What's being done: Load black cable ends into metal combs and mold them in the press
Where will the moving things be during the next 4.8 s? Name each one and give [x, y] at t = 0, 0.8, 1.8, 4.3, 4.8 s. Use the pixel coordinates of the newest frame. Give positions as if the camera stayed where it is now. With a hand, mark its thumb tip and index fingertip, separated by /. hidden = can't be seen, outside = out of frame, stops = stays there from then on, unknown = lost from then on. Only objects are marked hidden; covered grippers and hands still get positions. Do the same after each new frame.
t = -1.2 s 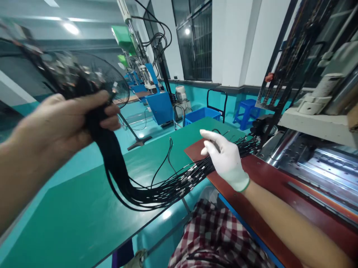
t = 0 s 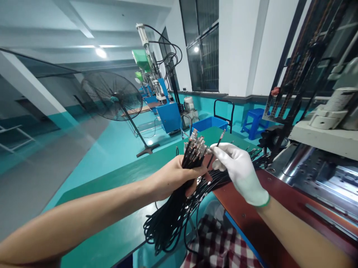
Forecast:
bundle of black cables: [167, 220] [164, 223] [183, 239] [175, 193] [173, 185]
left hand: [213, 170]/[207, 183] [208, 171]/[198, 183] [243, 193]/[227, 188] unknown
right hand: [212, 147]/[210, 150] [199, 162]/[201, 161] [222, 130]/[193, 138] [174, 234]/[169, 185] [193, 208]/[184, 179]

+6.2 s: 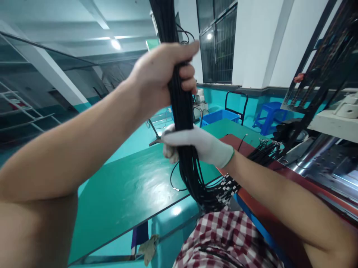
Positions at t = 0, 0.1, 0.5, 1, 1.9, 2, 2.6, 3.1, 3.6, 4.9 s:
bundle of black cables: [193, 179] [192, 177] [205, 180] [221, 202] [210, 184] [211, 179] [223, 205] [240, 203] [281, 195] [279, 192]
left hand: [193, 42]/[186, 57] [186, 30]/[179, 47] [168, 75]/[164, 79] [232, 124]/[229, 126] [273, 194]/[266, 188] [269, 183]/[263, 179] [255, 204]/[261, 195] [276, 179]/[270, 170] [318, 175]/[313, 173] [305, 169]/[298, 166]
right hand: [160, 148]/[166, 151] [166, 168]/[170, 163] [216, 202]/[214, 189] [226, 212]/[225, 203] unknown

